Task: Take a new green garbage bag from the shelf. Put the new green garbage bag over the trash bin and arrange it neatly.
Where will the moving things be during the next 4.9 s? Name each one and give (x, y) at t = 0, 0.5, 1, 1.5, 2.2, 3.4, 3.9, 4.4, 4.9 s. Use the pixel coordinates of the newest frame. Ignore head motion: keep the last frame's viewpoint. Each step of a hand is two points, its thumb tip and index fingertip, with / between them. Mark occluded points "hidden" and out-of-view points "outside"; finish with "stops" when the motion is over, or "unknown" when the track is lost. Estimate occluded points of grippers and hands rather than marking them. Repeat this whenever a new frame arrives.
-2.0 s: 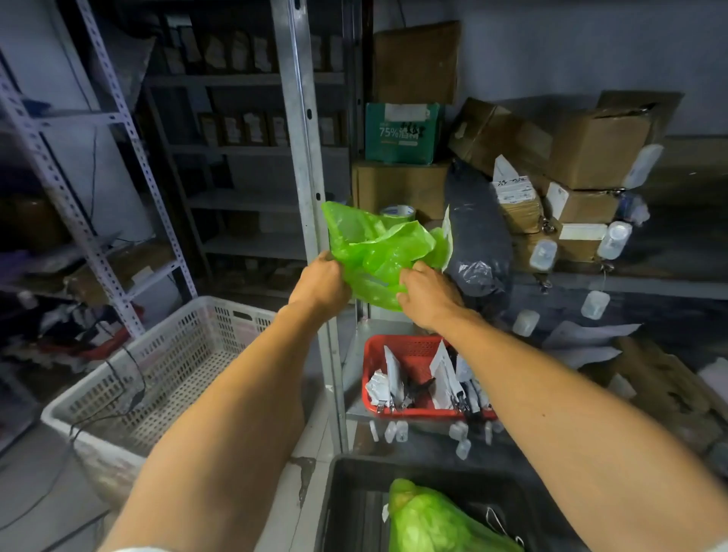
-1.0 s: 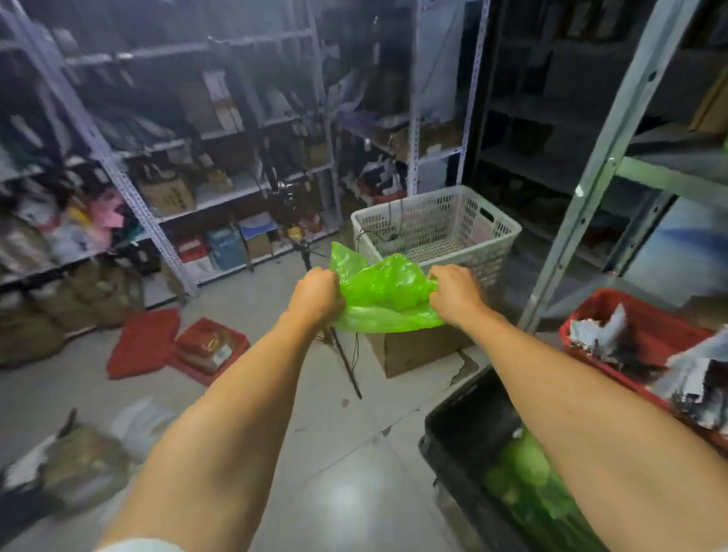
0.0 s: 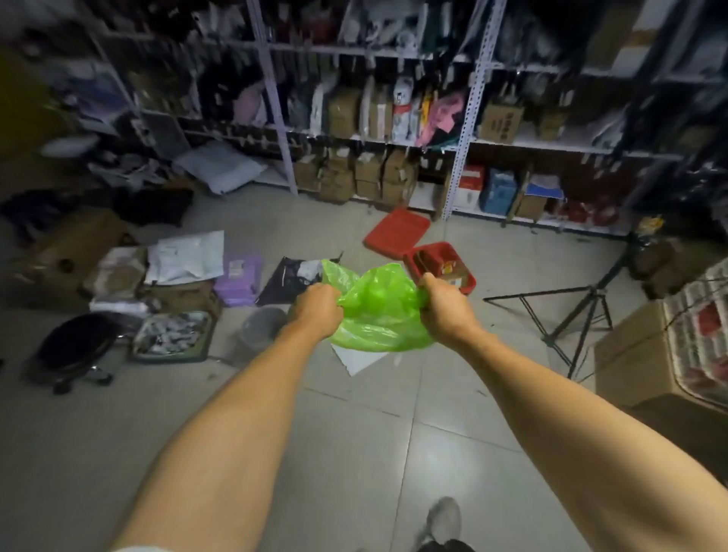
green garbage bag: (379, 307) (297, 278) (245, 269) (234, 260) (251, 292) (261, 313) (262, 313) (264, 313) (267, 320)
left hand: (333, 309)/(334, 307) (263, 289)/(259, 287) (211, 275)/(209, 273) (211, 260)/(208, 263) (242, 290)/(242, 297) (253, 308)/(247, 314) (242, 313)/(248, 313) (247, 318)/(248, 302) (252, 320)/(249, 316)
right hand: (429, 307)/(424, 292) (335, 259)/(328, 248) (276, 251)/(267, 245) (265, 254)/(265, 255) (261, 288)/(266, 289) (264, 311)/(275, 312) (283, 315)/(277, 313) (282, 315)/(288, 300) (282, 315)/(289, 314)

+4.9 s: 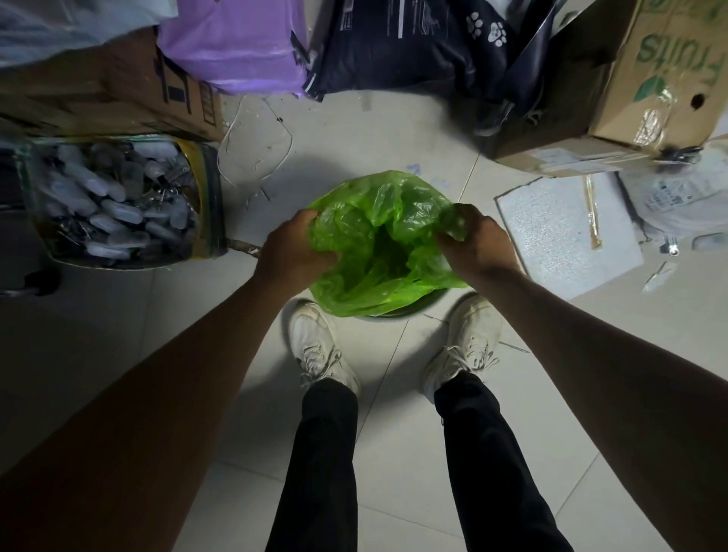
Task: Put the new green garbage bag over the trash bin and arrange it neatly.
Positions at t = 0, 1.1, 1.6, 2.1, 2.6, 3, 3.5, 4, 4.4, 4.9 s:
green garbage bag: (383, 244) (387, 256) (385, 252) (387, 245) (387, 244) (383, 244) (391, 237) (393, 233) stops
left hand: (341, 256)/(322, 218) (342, 318)/(309, 248) (338, 295)/(314, 260) (325, 306)/(316, 279) (328, 251)/(321, 227) (319, 241)/(311, 223) (343, 196)/(343, 209) (351, 187)/(340, 213) (350, 185)/(345, 207) (350, 187)/(339, 214)
right hand: (437, 234)/(449, 214) (456, 294)/(466, 266) (456, 288)/(465, 271) (455, 297)/(461, 279) (440, 267)/(445, 249) (406, 275)/(408, 239) (367, 253)/(366, 207) (355, 265)/(357, 213) (373, 253)/(369, 217) (376, 270)/(369, 229)

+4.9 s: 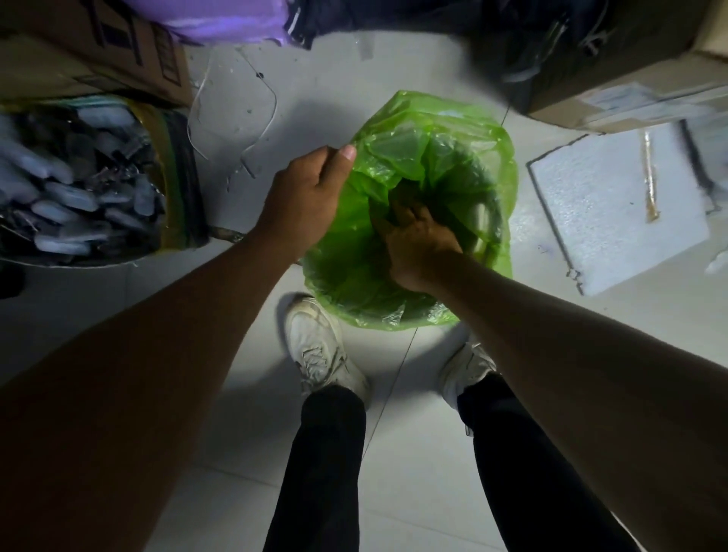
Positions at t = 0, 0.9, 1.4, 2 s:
green garbage bag: (412, 212) (405, 237) stops
round gray trash bin: (407, 225) (403, 234) (405, 241) (412, 243)
left hand: (347, 148)/(334, 187) (342, 188)/(339, 180) (343, 239)/(319, 214) (313, 251)/(293, 213)
right hand: (384, 258)/(374, 207) (448, 202)/(461, 139) (445, 291)/(502, 179) (494, 308)/(530, 200)

